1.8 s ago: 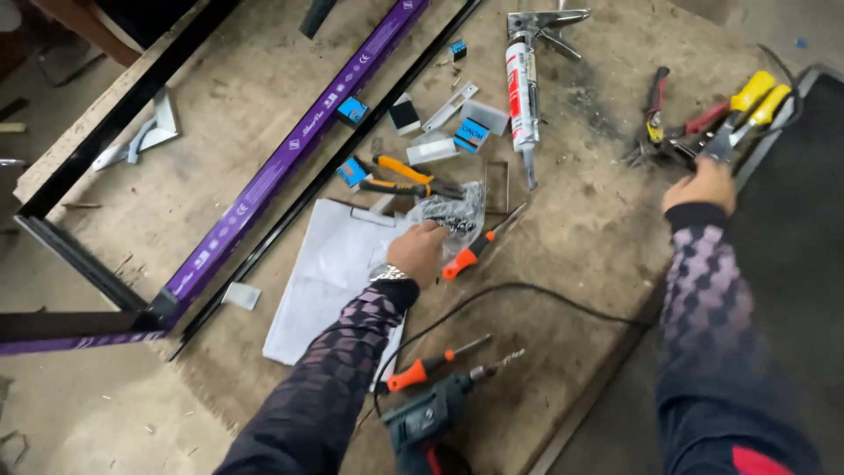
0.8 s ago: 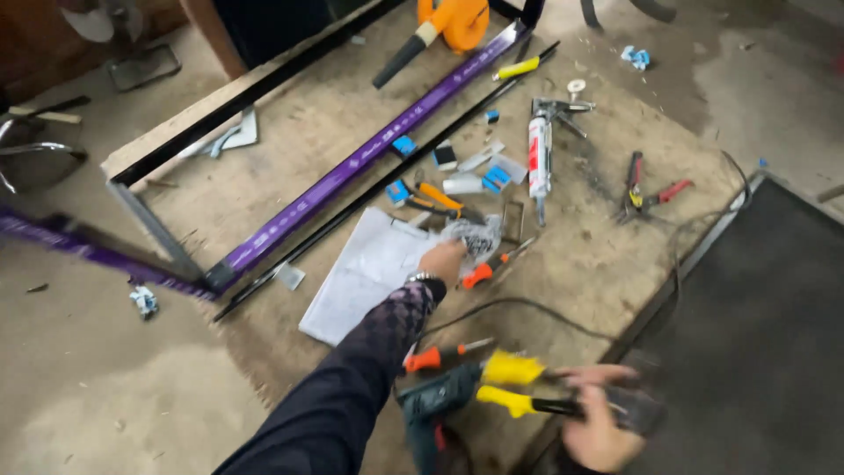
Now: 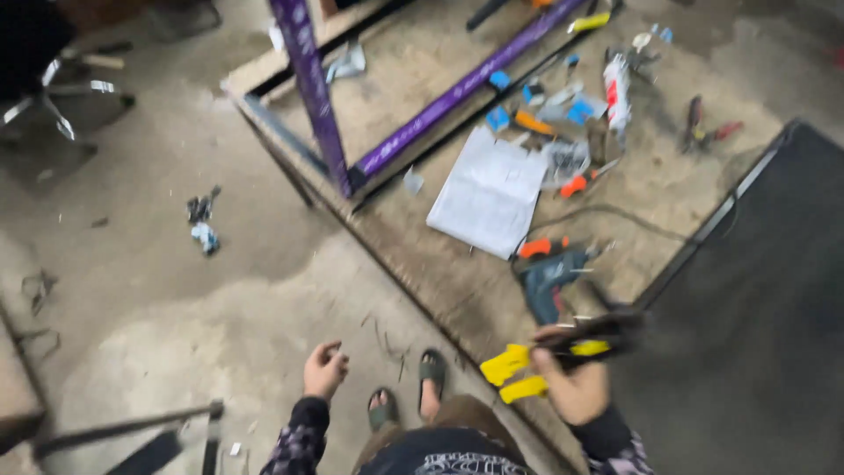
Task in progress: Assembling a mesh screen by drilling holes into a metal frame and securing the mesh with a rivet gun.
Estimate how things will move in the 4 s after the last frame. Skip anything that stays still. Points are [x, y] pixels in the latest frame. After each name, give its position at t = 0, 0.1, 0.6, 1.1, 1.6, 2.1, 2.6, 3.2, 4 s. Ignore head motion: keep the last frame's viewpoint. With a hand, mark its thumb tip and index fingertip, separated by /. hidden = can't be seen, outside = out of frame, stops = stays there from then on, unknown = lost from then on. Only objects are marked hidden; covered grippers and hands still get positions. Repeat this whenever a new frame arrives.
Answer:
yellow-handled rivet gun: [561, 354] [482, 384] outside outside outside outside outside outside outside
left hand: [342, 351]/[343, 341] [339, 358]/[340, 349] [462, 426]/[459, 430] outside outside outside outside outside outside
right hand: [537, 352]/[534, 339] [473, 382]/[477, 381] outside outside outside outside outside outside outside

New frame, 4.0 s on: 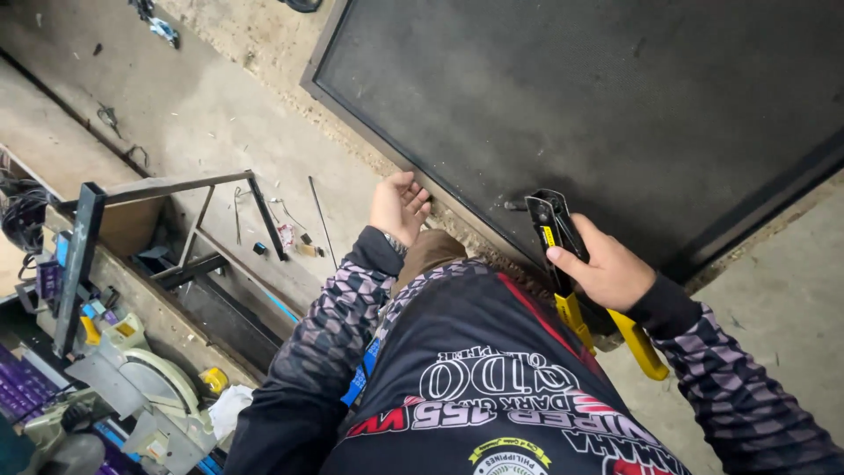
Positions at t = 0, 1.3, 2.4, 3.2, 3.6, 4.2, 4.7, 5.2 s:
yellow-handled rivet gun: [576, 276] [591, 292] [532, 240] [528, 241] [532, 234] [527, 231] [532, 221] [529, 220]
black framed mesh screen: [607, 92] [607, 92] [570, 85] [579, 87] [574, 96] stops
left hand: [416, 178]/[415, 182] [438, 189]/[411, 169] [440, 169]/[428, 162] [440, 169]/[428, 164] [438, 167]/[421, 162] [438, 170]/[412, 163] [455, 205]/[455, 177] [454, 206]/[454, 188]
right hand: [555, 248]/[556, 233] [565, 262]/[574, 231] [503, 222]/[508, 203] [493, 215]/[508, 196] [493, 205]/[513, 179] [486, 209]/[505, 180] [486, 197]/[494, 172] [492, 209]/[492, 170]

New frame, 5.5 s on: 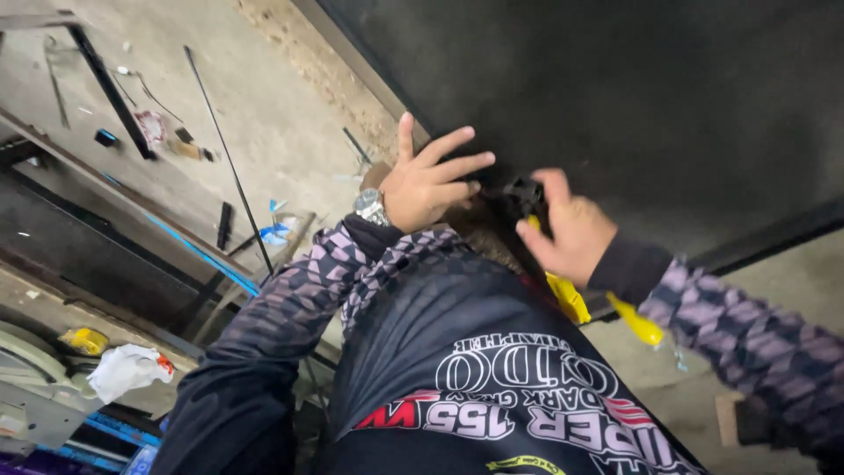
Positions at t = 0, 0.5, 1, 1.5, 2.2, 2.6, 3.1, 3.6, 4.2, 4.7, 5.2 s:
yellow-handled rivet gun: [555, 257] [560, 248] [556, 245] [569, 221] [559, 250] [569, 237] [547, 251] [540, 261] [552, 243] [551, 258] [548, 247]
left hand: [478, 211]/[477, 191] [479, 209]/[473, 187] [481, 212]/[476, 182] [480, 214]/[471, 184] [484, 214]/[475, 176] [473, 197]/[460, 173] [528, 259]/[506, 246] [548, 269]/[547, 273] [560, 247]/[563, 237] [563, 231]/[536, 197] [524, 196]/[535, 206]
right hand: [522, 229]/[536, 179] [527, 221]/[536, 173] [519, 224]/[532, 179] [530, 209]/[532, 160] [523, 221]/[536, 183] [531, 212]/[536, 173] [509, 221]/[524, 182] [501, 219]/[520, 182] [585, 329]/[572, 301] [568, 328]/[538, 288] [547, 282]/[546, 273]

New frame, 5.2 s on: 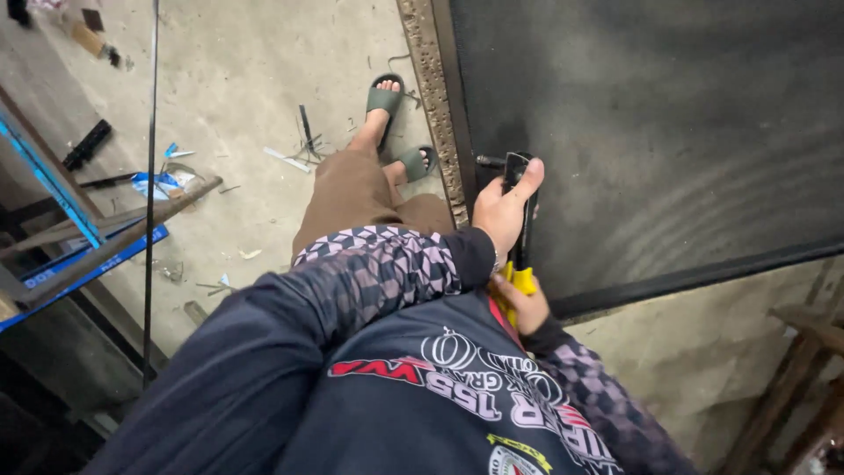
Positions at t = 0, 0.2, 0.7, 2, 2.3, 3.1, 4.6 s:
yellow-handled rivet gun: [517, 237] [530, 235] [513, 243] [504, 236] [551, 226] outside outside
black framed mesh screen: [659, 119] [659, 119] [659, 119] [659, 119] [659, 119] [781, 55] outside
left hand: [540, 165]/[530, 189] [539, 156]/[535, 183] [531, 166]/[527, 196] [538, 148]/[514, 169] [439, 135]/[512, 73] [434, 90]/[432, 85] unknown
right hand: [494, 279]/[490, 275] [533, 281]/[530, 272] [488, 288]/[490, 281] [485, 266]/[484, 269] [518, 256]/[520, 244] outside outside

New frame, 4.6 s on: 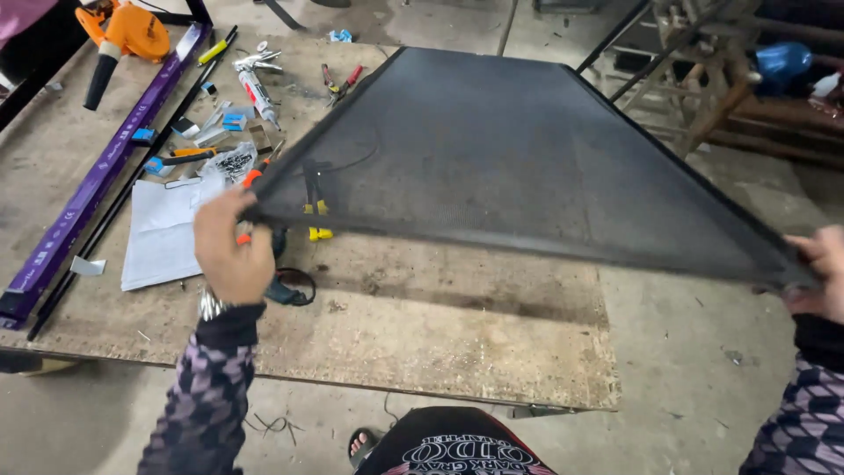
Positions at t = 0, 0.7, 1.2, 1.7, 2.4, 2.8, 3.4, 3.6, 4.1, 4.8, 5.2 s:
black framed mesh screen: [494, 152] [498, 137] [497, 151] [507, 164] [471, 186] [471, 227] [465, 238] [467, 239] [471, 258] [475, 247] [473, 243]
left hand: [251, 226]/[252, 198] [245, 194]/[230, 161] [250, 214]/[273, 195] [290, 232]/[318, 215] [285, 296]/[301, 276] [306, 341]/[326, 326] [430, 362]/[434, 342] [552, 401]/[568, 363] [589, 396]/[599, 368] [392, 364]/[386, 335] [365, 351]/[356, 318]
right hand: [796, 263]/[761, 245] [824, 242]/[792, 222] [739, 286]/[745, 254] [700, 330]/[688, 302] [685, 330]/[693, 324] [619, 379]/[616, 370] [604, 408]/[605, 399] [582, 399]/[603, 393] [579, 404]/[593, 394] [588, 386]/[608, 398] [588, 385]/[611, 398]

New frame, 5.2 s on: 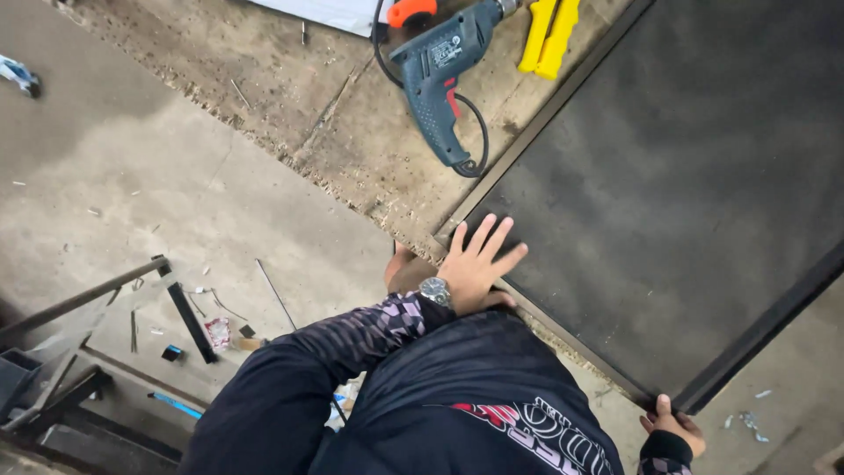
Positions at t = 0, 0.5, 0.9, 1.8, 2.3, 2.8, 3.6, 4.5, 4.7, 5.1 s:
black framed mesh screen: [692, 185] [682, 192] [700, 185] [701, 189] [690, 184] [647, 191] [629, 231] [692, 248] [698, 241] [757, 241]
left hand: [520, 304]/[524, 244] [491, 248]/[480, 208] [501, 254]/[489, 203] [489, 219]/[473, 184] [502, 246]/[476, 182] [476, 265]/[463, 184] [486, 260]/[508, 229] [563, 350]/[590, 309] [525, 321]/[553, 272] [647, 432]/[687, 401]
right hand: [665, 396]/[674, 416] [658, 400]/[666, 418] [654, 396]/[668, 414] [665, 401]/[672, 415] [673, 390]/[693, 409] [490, 219]/[531, 176] [676, 409]/[702, 414] [661, 413]/[661, 421] stops

